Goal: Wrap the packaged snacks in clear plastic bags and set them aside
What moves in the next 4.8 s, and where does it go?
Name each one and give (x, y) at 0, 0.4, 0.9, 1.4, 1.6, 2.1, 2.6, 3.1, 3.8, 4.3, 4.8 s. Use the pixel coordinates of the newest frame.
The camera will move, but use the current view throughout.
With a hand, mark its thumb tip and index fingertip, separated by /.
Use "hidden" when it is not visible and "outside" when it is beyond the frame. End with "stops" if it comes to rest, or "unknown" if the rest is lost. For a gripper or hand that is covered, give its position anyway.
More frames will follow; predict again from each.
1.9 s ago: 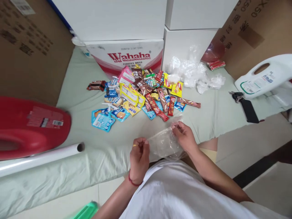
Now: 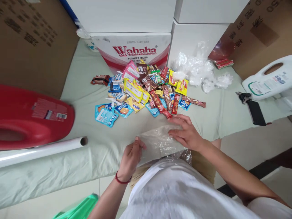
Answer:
clear plastic wrap sheet: (162, 145) (159, 147) (159, 148) (158, 138) (161, 136) (158, 136) (162, 137) (157, 138) stops
bunch of red snack bars: (164, 104) (164, 104) (164, 104) (164, 104) (164, 104) (164, 104) (164, 104) (156, 103) (157, 104) (184, 96) (175, 100)
left hand: (140, 137)/(145, 150) (134, 162)/(133, 165) (148, 140)/(154, 138) (147, 132)/(145, 124) (146, 129)/(143, 120) (143, 128)/(139, 118) (145, 133)/(143, 121) (148, 136)/(145, 124) stops
right hand: (172, 135)/(167, 134) (150, 117)/(150, 119) (134, 122)/(135, 120) (167, 118)/(168, 117) (178, 106)/(178, 106) (183, 155)/(176, 144) (180, 128)/(175, 119) (155, 107)/(163, 106) (160, 108)/(165, 106) (182, 92)/(184, 96) (177, 104)/(181, 102)

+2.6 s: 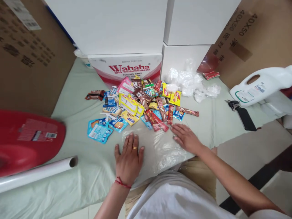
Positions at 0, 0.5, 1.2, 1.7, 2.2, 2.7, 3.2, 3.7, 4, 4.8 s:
bunch of red snack bars: (158, 120) (150, 117) (150, 118) (176, 109) (169, 112) (160, 108) (144, 115) (170, 105) (143, 150) (141, 145)
left hand: (141, 148)/(138, 135) (144, 150)/(140, 137) (144, 150)/(140, 137) (144, 150)/(141, 137) (144, 150)/(140, 137) (143, 150)/(140, 137) (144, 150)/(141, 137) (144, 140)/(141, 130) (140, 141)/(141, 130) (135, 143)/(140, 132)
right hand: (175, 139)/(171, 130) (149, 119)/(158, 118) (155, 120)/(160, 117) (175, 103)/(177, 107) (172, 114)/(175, 112) (162, 112)/(166, 109) (145, 122)/(150, 113) (172, 111)/(175, 104) (162, 149)/(154, 143) (148, 152)/(148, 133)

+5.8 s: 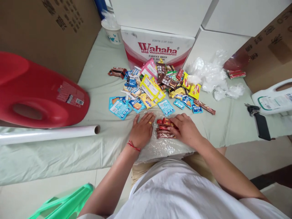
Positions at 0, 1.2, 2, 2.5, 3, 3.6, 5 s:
clear plastic wrap sheet: (162, 144) (162, 144) (162, 144) (162, 144) (162, 144) (167, 144) (167, 130)
bunch of red snack bars: (165, 128) (166, 127) (161, 139) (159, 136) (166, 136) stops
left hand: (151, 126)/(156, 117) (151, 125)/(156, 116) (154, 123)/(156, 115) (152, 122)/(155, 116) (142, 128)/(147, 122) (131, 157)/(142, 143) (138, 129)/(136, 138)
right hand: (168, 129)/(167, 121) (172, 134)/(166, 122) (170, 142)/(163, 132) (159, 148)/(160, 128) (193, 161)/(185, 161) (188, 156)/(182, 155) (193, 131)/(191, 125)

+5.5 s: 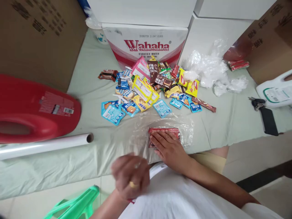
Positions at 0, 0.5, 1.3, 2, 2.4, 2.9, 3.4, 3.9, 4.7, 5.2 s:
clear plastic wrap sheet: (161, 134) (161, 132) (161, 135) (160, 138) (162, 137) (164, 136) (170, 137) (172, 143) (165, 134) (165, 136)
left hand: (144, 158)/(149, 158) (153, 137)/(154, 131) (154, 137)/(153, 130) (145, 136)/(144, 126) (135, 132)/(136, 131) (148, 132)/(146, 130) (165, 141)/(164, 132) (165, 141)/(165, 131) (164, 143)/(166, 131) (169, 150)/(168, 135)
right hand: (156, 150)/(150, 138) (160, 145)/(156, 134) (160, 130)/(160, 127) (156, 145)/(149, 136) (158, 152)/(147, 147) (159, 153)/(149, 145) (170, 152)/(163, 149) (188, 142)/(188, 142) (166, 145)/(163, 134) (171, 153)/(168, 137)

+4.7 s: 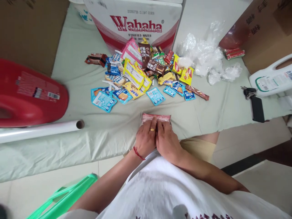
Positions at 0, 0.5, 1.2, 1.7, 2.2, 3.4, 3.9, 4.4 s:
clear plastic wrap sheet: (157, 120) (157, 122) (160, 113) (173, 110) (183, 111) (231, 53) (231, 46) (234, 50)
bunch of red snack bars: (157, 120) (157, 122) (160, 113) (173, 110) (183, 111) (231, 53) (231, 46) (234, 50)
left hand: (156, 129)/(158, 118) (161, 136)/(160, 121) (155, 122)/(157, 119) (172, 114)/(169, 118) (170, 107)/(166, 102) unknown
right hand: (158, 131)/(155, 121) (162, 137)/(159, 122) (187, 115)/(181, 116) (172, 115)/(168, 111) (175, 116)/(177, 114) (239, 50)/(244, 52) (223, 56)/(235, 52) (245, 43)/(242, 51)

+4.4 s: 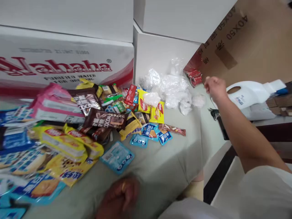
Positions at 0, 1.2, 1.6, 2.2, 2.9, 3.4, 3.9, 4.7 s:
clear plastic wrap sheet: hidden (144, 181) (136, 181) (141, 181) (139, 186) (134, 186) (143, 182) (156, 184)
right hand: (204, 79)/(203, 86) (153, 173)/(158, 167) (149, 193)/(151, 177) (151, 173)/(157, 164) (152, 164)/(155, 157) (157, 163)/(157, 153) (164, 162)/(167, 155) (190, 160)/(190, 156)

